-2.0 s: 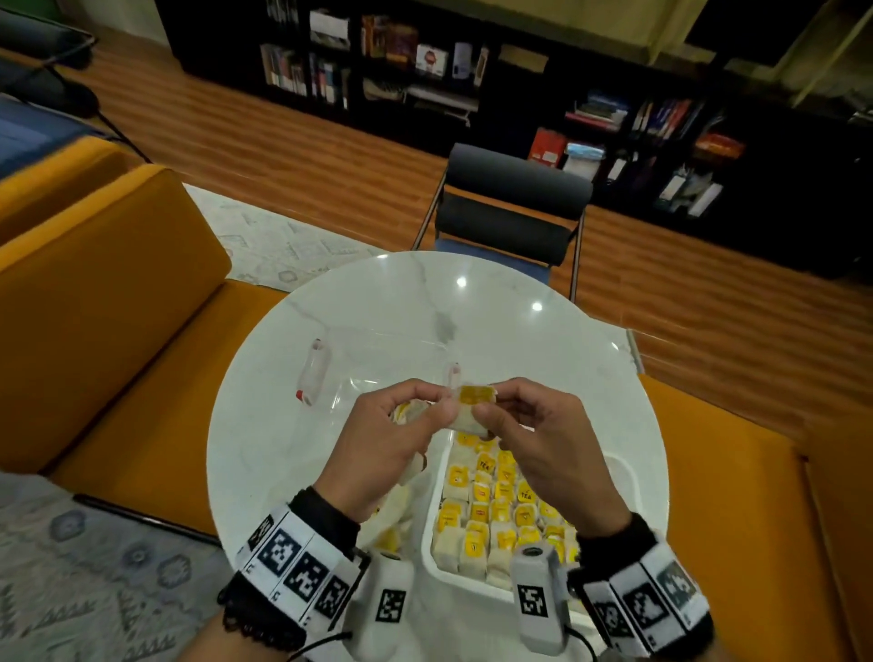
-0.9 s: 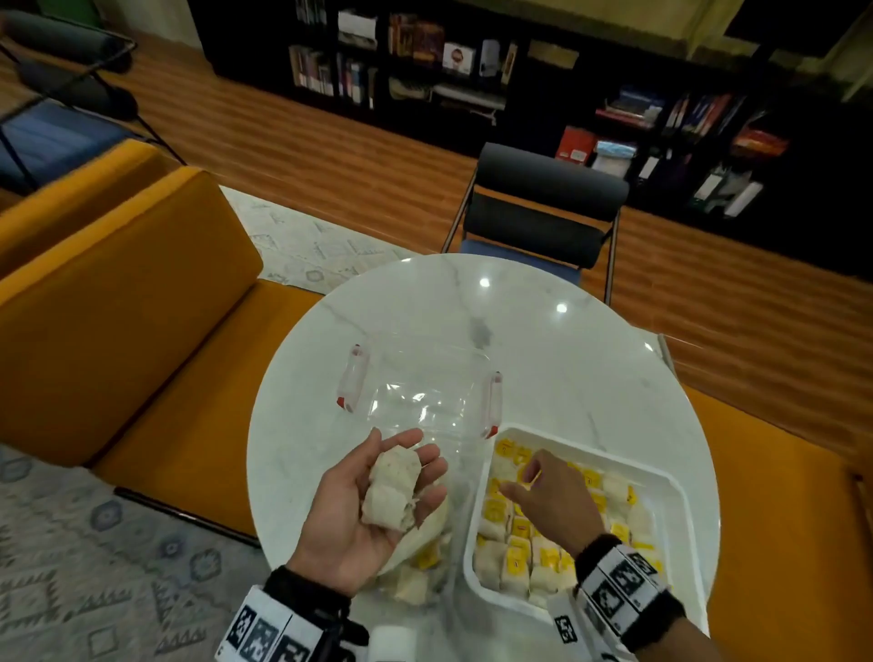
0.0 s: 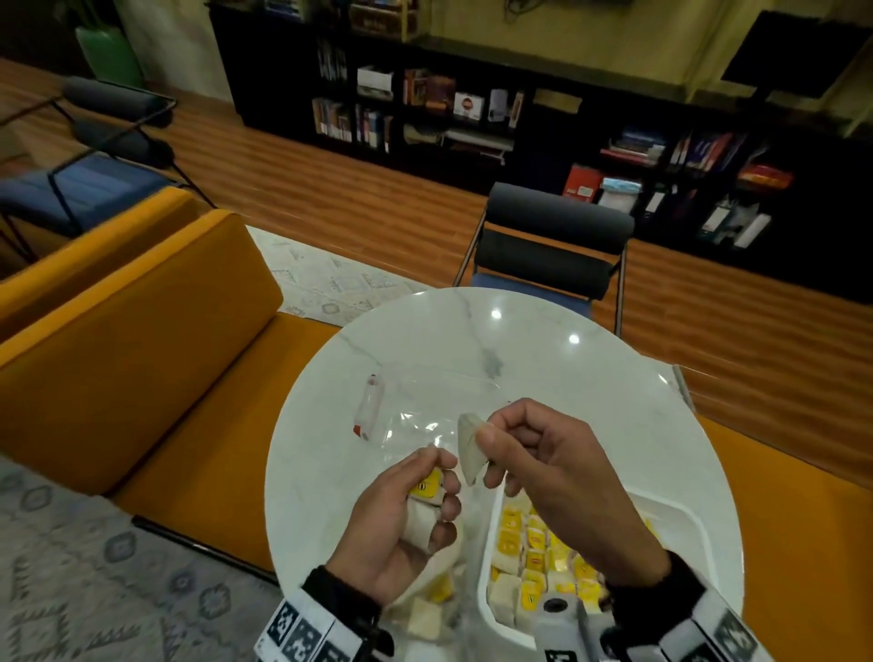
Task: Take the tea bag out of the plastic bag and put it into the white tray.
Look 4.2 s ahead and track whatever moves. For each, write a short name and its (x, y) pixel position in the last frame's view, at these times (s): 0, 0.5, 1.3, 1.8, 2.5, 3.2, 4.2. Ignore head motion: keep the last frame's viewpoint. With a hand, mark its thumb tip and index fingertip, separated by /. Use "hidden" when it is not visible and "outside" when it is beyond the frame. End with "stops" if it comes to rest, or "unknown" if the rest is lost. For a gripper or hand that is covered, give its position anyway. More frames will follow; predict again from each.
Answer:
tea bag with yellow tag: (471, 448) (524, 427) (558, 452) (519, 555) hidden hidden hidden
tea bag with yellow tag: hidden hidden hidden hidden (472, 492) (598, 429) (601, 446)
handful of tea bags: (424, 502) (477, 472) (502, 449) (417, 473) (457, 527) hidden hidden
left hand: (438, 448)/(454, 462) (533, 453)/(525, 427) (550, 431)/(552, 439) (453, 447)/(469, 462) (460, 419)/(517, 457) (544, 460)/(553, 502) (535, 411)/(538, 420)
right hand: (482, 431)/(489, 446) (534, 418)/(526, 441) (567, 457)/(567, 458) (524, 564)/(534, 566) (496, 487)/(505, 475) (601, 415)/(602, 414) (604, 457)/(618, 477)

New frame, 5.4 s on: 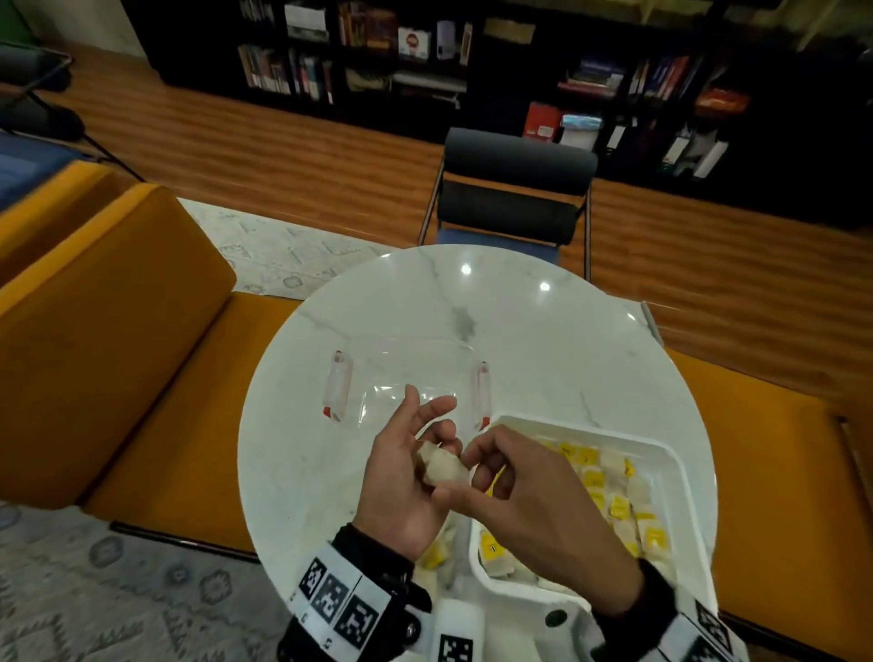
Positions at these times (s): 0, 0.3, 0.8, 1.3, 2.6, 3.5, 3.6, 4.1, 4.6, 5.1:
tea bag with yellow tag: (443, 467) (453, 456) (514, 415) (502, 425) (583, 413) (634, 417) (632, 423) (559, 478) (550, 492) (526, 437)
tea bag with yellow tag: hidden hidden (467, 466) (444, 455) (456, 436) (483, 462) (480, 469) (498, 459) (497, 494) (432, 495)
left hand: (419, 383)/(455, 401) (434, 392)/(462, 415) (483, 426)/(487, 437) (492, 442)/(487, 450) (528, 421)/(513, 406) (535, 474)/(539, 468) (532, 481)/(537, 476) (555, 471)/(543, 463) (548, 502)/(535, 500) (434, 475)/(444, 471)
right hand: (433, 494)/(462, 469) (442, 476)/(454, 450) (518, 415)/(513, 410) (520, 414)/(512, 420) (591, 404)/(584, 408) (639, 410)/(631, 407) (640, 416)/(629, 411) (566, 468)/(557, 486) (557, 499)/(562, 509) (531, 445)/(531, 449)

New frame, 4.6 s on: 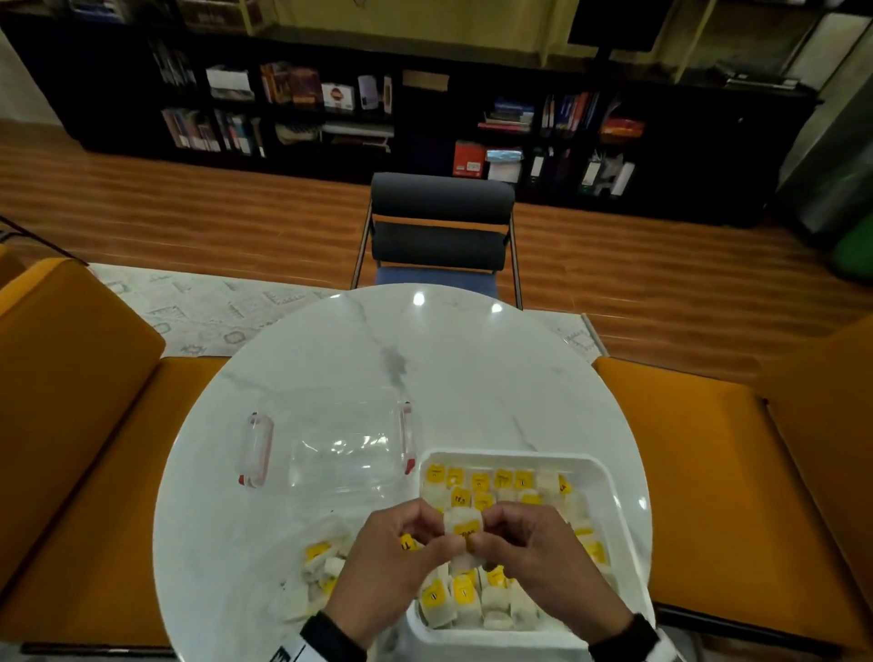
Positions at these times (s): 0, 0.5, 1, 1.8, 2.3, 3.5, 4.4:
tea bag with yellow tag: (464, 530) (458, 471) (456, 475) hidden hidden hidden hidden
tea bag with yellow tag: (409, 542) (347, 555) (334, 544) (418, 493) (432, 466) (441, 495) (465, 481)
left hand: (461, 541)/(447, 542) (348, 532)/(359, 525) (325, 551)/(355, 508) (405, 507)/(414, 494) (425, 548)/(427, 524) (439, 501)/(420, 495) (307, 515)/(291, 576)
right hand: (473, 536)/(479, 545) (464, 478)/(463, 483) (466, 473)/(473, 479) (421, 481)/(426, 500) (440, 459)/(444, 466) (444, 494)/(440, 501) (469, 490)/(483, 496)

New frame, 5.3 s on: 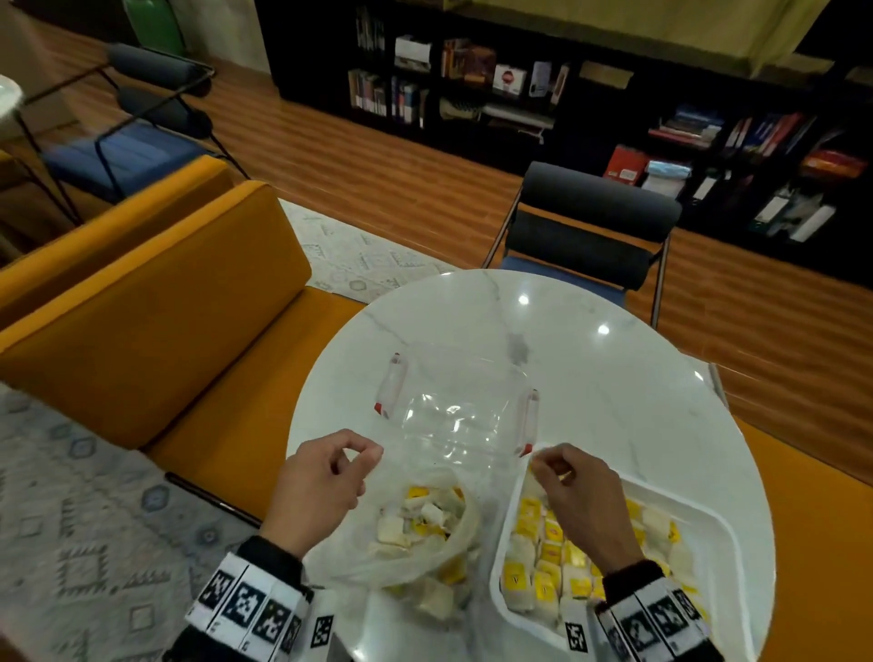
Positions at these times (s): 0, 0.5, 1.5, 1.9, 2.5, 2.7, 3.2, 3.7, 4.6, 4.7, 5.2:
handful of tea bags: (420, 516) (413, 517) (426, 523) (436, 483) (405, 489) (399, 517) (402, 488) (419, 478) (548, 515) (562, 522) (621, 507)
tea bag with yellow and red tag: hidden hidden hidden hidden hidden (400, 568) (405, 524) (429, 494) (634, 515) (663, 510) (662, 518)
left hand: (379, 450)/(380, 460) (411, 565)/(409, 509) (396, 522)/(415, 508) (408, 437)/(434, 477) (411, 428)/(468, 464) (418, 430)/(470, 487) (422, 428)/(443, 456) (446, 428)/(444, 445) (579, 467)/(574, 482) (591, 472)/(587, 493) (657, 490)/(652, 512)
right hand: (531, 465)/(529, 470) (437, 517)/(437, 496) (445, 516)/(457, 527) (453, 483)/(451, 484) (412, 477)/(412, 476) (412, 503)/(421, 500) (418, 472)/(438, 466) (419, 503)/(424, 453) (641, 505)/(656, 523) (667, 501)/(682, 520) (676, 545)/(694, 533)

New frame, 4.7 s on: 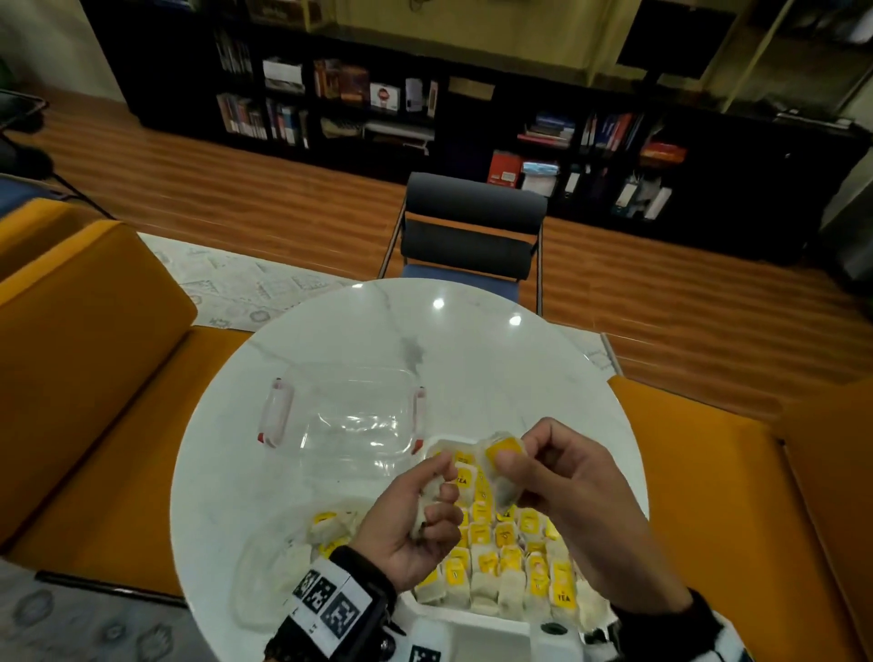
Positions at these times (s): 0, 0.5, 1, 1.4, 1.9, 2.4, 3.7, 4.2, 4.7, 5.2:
handful of tea bags: (427, 502) (452, 469) (489, 468) (477, 437) (378, 442) (367, 454) (444, 455) (460, 439) (437, 429) (358, 491)
tea bag with yellow and red tag: (502, 467) (511, 474) (535, 458) (519, 435) (498, 474) (462, 495) (479, 499) (479, 499) (479, 499) hidden
tea bag with yellow tag: hidden hidden hidden hidden hidden hidden (516, 419) (507, 430) (493, 445) (457, 507)
left hand: (455, 449)/(455, 470) (499, 451)/(498, 471) (536, 466)/(527, 472) (524, 436)/(517, 434) (413, 428)/(419, 434) (377, 390)/(409, 420) (493, 430)/(491, 430) (507, 414)/(507, 419) (482, 416)/(484, 423) (368, 421)/(398, 450)
right hand: (496, 458)/(516, 472) (522, 495)/(538, 481) (540, 457)/(539, 459) (531, 428)/(529, 425) (500, 473)/(508, 479) (464, 488)/(485, 488) (526, 406)/(527, 413) (529, 409)/(512, 409) (496, 457)/(504, 468) (461, 514)/(473, 515)

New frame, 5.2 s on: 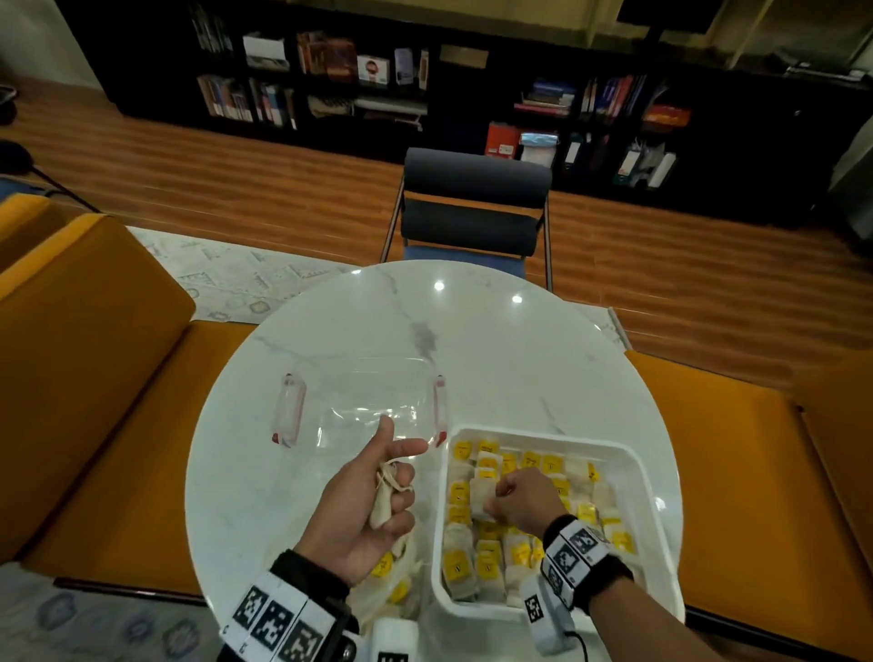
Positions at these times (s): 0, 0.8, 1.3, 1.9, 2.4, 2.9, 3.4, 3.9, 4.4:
handful of tea bags: (386, 494) (492, 533) (489, 516) (433, 521) (399, 524) (430, 522) (488, 586) (496, 601) (467, 591)
tea bag with yellow tag: hidden (528, 466) (581, 441) (524, 467) (483, 519) (485, 525) hidden hidden hidden
tea bag with string and yellow tag: hidden hidden hidden hidden hidden hidden (507, 563) (517, 590) (495, 524)
left hand: (391, 418)/(425, 446) (512, 453)/(537, 476) (531, 422)/(529, 449) (482, 434)/(487, 444) (411, 452)/(433, 470) (429, 438)/(479, 473) (500, 468)/(544, 542) (539, 559)/(527, 542) (504, 525)/(523, 527)
right hand: (487, 506)/(501, 507) (532, 451)/(540, 462) (575, 430)/(577, 429) (522, 471)/(539, 485) (489, 520)/(502, 519) (478, 485)/(479, 472) (515, 531)/(517, 532) (573, 421)/(557, 409) (598, 379)/(578, 358)

